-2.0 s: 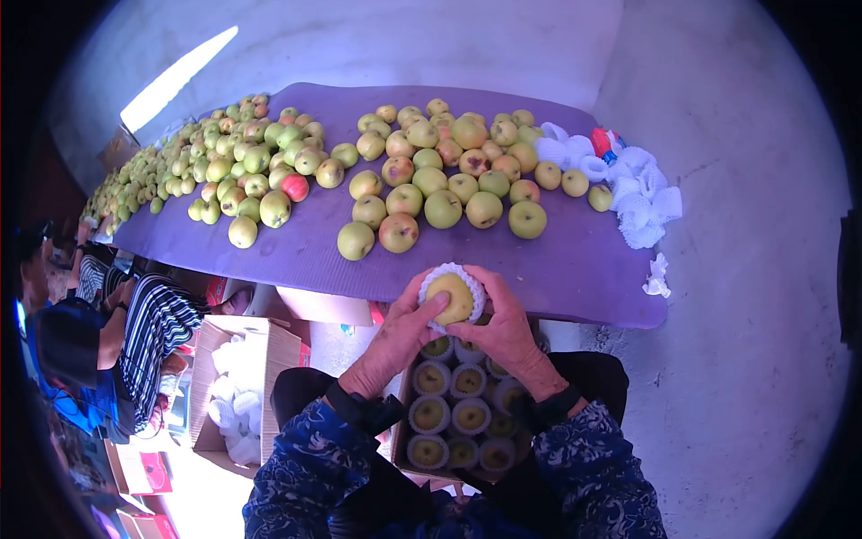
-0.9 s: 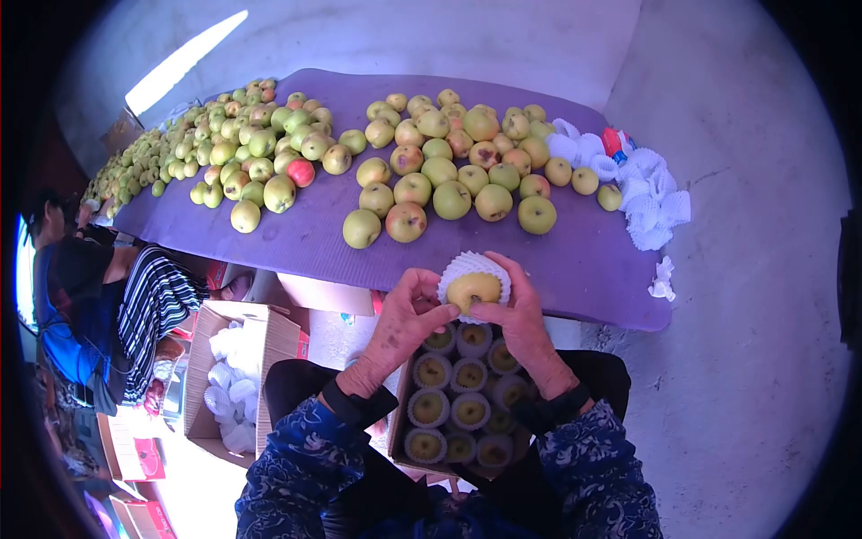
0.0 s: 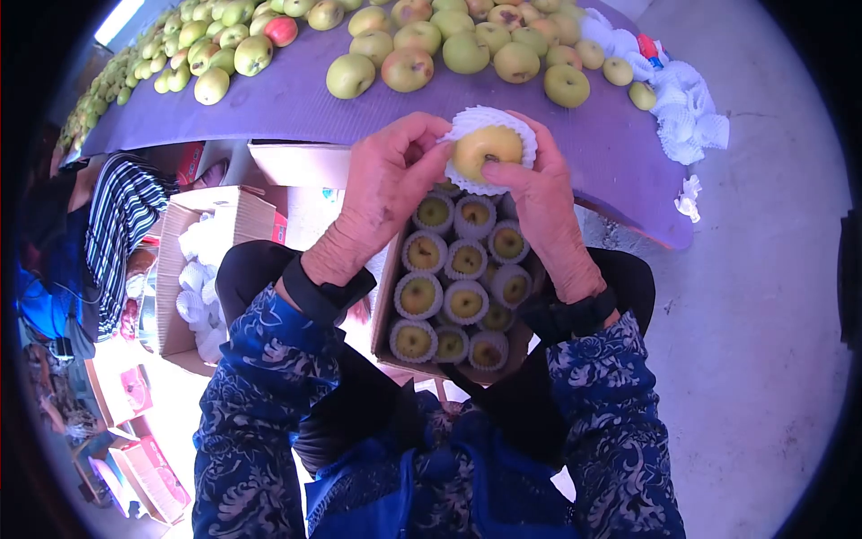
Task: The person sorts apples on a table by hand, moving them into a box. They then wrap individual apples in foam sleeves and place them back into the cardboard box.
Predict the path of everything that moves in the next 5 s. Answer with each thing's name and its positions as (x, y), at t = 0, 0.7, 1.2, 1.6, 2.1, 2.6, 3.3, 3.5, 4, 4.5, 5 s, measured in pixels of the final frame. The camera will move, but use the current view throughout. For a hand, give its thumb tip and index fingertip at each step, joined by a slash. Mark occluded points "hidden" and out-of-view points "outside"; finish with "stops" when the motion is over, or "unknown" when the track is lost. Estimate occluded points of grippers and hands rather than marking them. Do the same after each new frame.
yellow apple in white foam sleeve: (489, 151) (480, 360) (459, 347) stops
left hand: (448, 146)/(445, 137) (434, 203)/(431, 196) (445, 229)/(438, 219) (451, 239)/(448, 229) (445, 232)/(444, 224) (438, 232)/(437, 220) (452, 233)/(448, 225) (473, 237)/(469, 227) (506, 241)/(501, 232) (507, 225)/(498, 220) (507, 222)/(507, 213)
right hand: (486, 168)/(503, 117) (482, 364)/(482, 342) (462, 349)/(463, 334) (458, 349)/(458, 331) (463, 349)/(467, 328) (459, 346)/(466, 331) (473, 336)/(486, 324) (502, 339)/(509, 323) (628, 412)/(637, 392) (623, 279)/(629, 249) (602, 96)/(613, 81)

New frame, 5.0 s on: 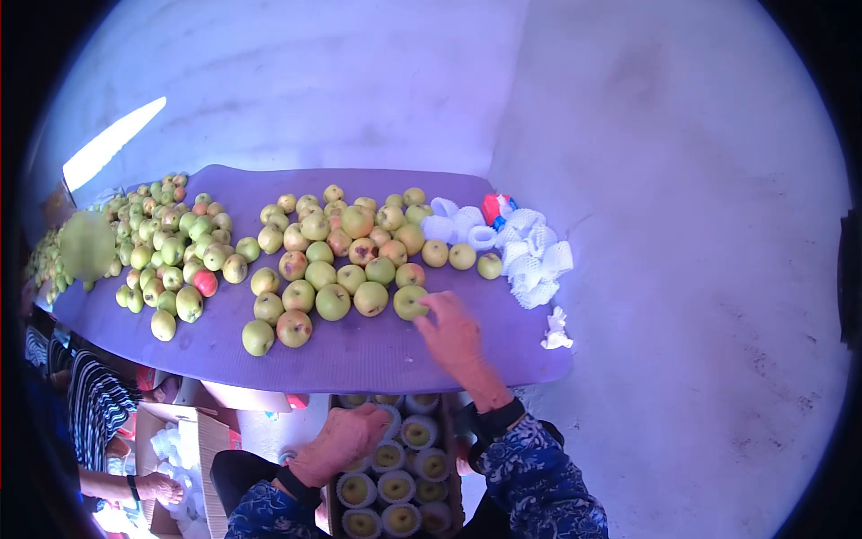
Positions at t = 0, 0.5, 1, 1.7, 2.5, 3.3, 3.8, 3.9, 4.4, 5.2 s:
white foam net sleeve: (533, 292) (533, 292) (533, 292) (533, 292) (523, 297) (435, 314) (364, 384) (363, 384) (358, 388) (348, 387)
left hand: (382, 430)/(381, 424) (394, 433)/(394, 425) (403, 428)/(402, 423) (390, 434)/(389, 425) (381, 435)/(376, 429) (377, 411)/(369, 383) (364, 407)/(352, 381) (362, 410)/(351, 380) (355, 411)/(336, 377) (341, 395)/(334, 382)
right hand: (420, 318)/(426, 300) (447, 325)/(450, 308) (494, 309)/(511, 284) (507, 319)/(517, 300) (501, 328)/(512, 312) (454, 308)/(457, 292) (376, 372)/(370, 363) (373, 373)/(365, 364) (367, 394)/(357, 371) (365, 411)/(340, 366)

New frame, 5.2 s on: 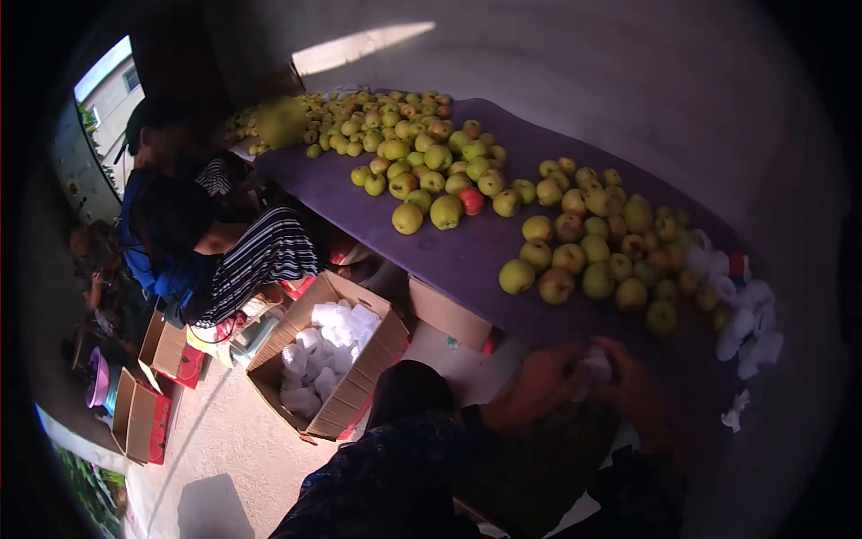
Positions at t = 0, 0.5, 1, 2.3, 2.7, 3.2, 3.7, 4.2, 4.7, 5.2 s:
white foam net sleeve: (594, 367) (595, 365) (588, 363) (564, 389) (567, 399) (575, 373) (555, 323) (577, 320) (578, 334) (584, 320)
green-yellow apple: (660, 318) (660, 318) (660, 318) (660, 318) (657, 323) (656, 331) (641, 324) (585, 347) (591, 341) (589, 340)
left hand: (585, 370)/(583, 355) (577, 365)/(578, 355) (571, 353)/(569, 336) (559, 374)/(555, 363) (563, 385)/(559, 374) (570, 358)/(566, 346) (543, 313)/(533, 305) (571, 323)/(562, 313) (566, 337)/(571, 320) (577, 324)/(577, 312)
right hand: (595, 394)/(597, 343) (606, 373)/(604, 351) (605, 366)/(606, 352) (676, 319)/(687, 303) (657, 329)/(675, 308) (656, 349)/(666, 319) (638, 341)/(652, 308) (590, 367)/(593, 322) (591, 357)/(601, 324) (587, 358)/(602, 321)

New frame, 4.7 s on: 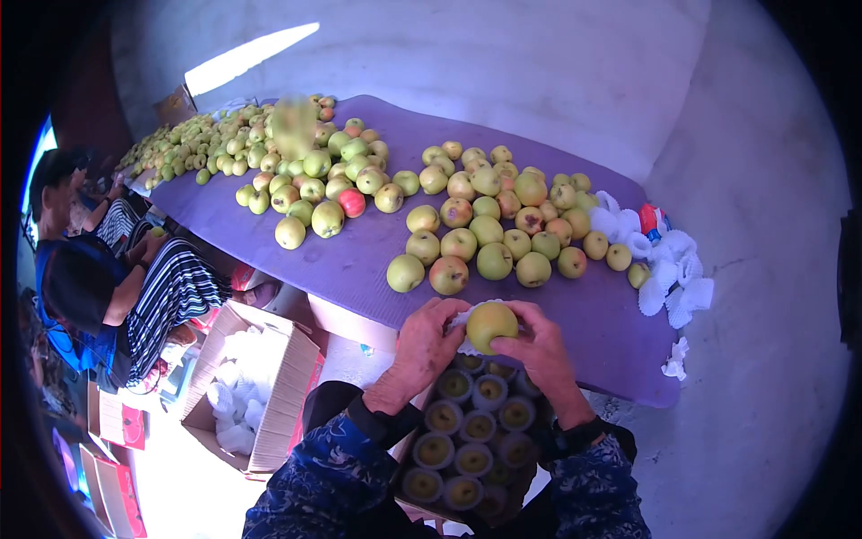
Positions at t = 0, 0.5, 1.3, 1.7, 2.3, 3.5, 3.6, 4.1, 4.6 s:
white foam net sleeve: (474, 323) (476, 308) (474, 306) (476, 303) (468, 308) (470, 302) (466, 303) (474, 313) (483, 314)
green-yellow apple: (492, 327) (488, 327) (483, 322) (488, 319) (477, 324) (473, 316) (468, 317) (474, 324) (476, 319)
left hand: (464, 328)/(465, 310) (470, 314)/(470, 301) (481, 336)/(473, 297) (485, 337)/(463, 290) (472, 339)/(466, 296) (489, 322)/(478, 292) (472, 328)/(468, 293) (477, 330)/(466, 299) (479, 332)/(463, 293)
right hand: (494, 345)/(499, 308) (489, 347)/(499, 305) (498, 339)/(515, 290) (492, 348)/(506, 298) (489, 347)/(504, 301) (501, 333)/(499, 310) (499, 330)/(498, 309) (509, 321)/(508, 311) (523, 318)/(518, 302)

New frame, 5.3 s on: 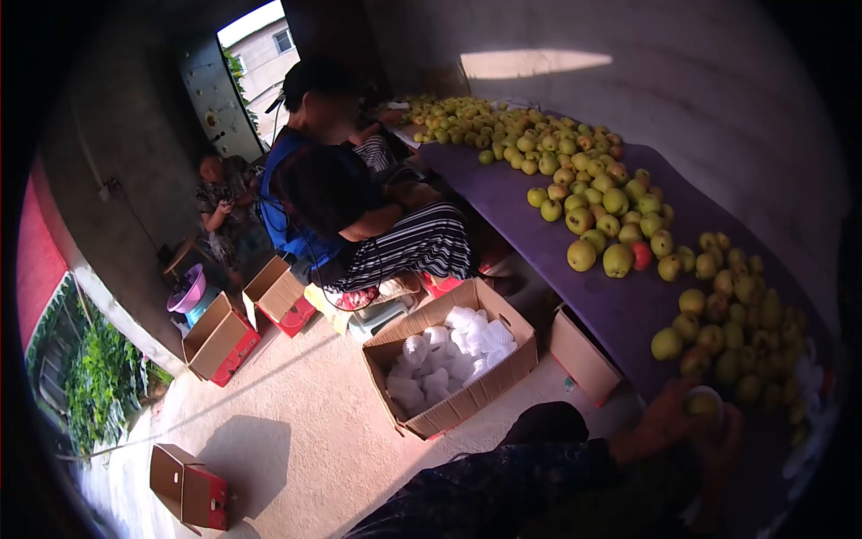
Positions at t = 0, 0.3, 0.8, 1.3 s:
white foam net sleeve: (704, 402) (711, 396) (714, 407) (719, 415)
green-yellow apple: (702, 407) (711, 406) (713, 415) (718, 420)
left hand: (704, 420)/(696, 377) (705, 413)/(700, 375) (698, 399)/(696, 394) (698, 414)/(698, 407)
right hand: (701, 431)/(721, 407) (705, 427)/(730, 403) (714, 433)/(722, 408) (721, 429)/(735, 406)

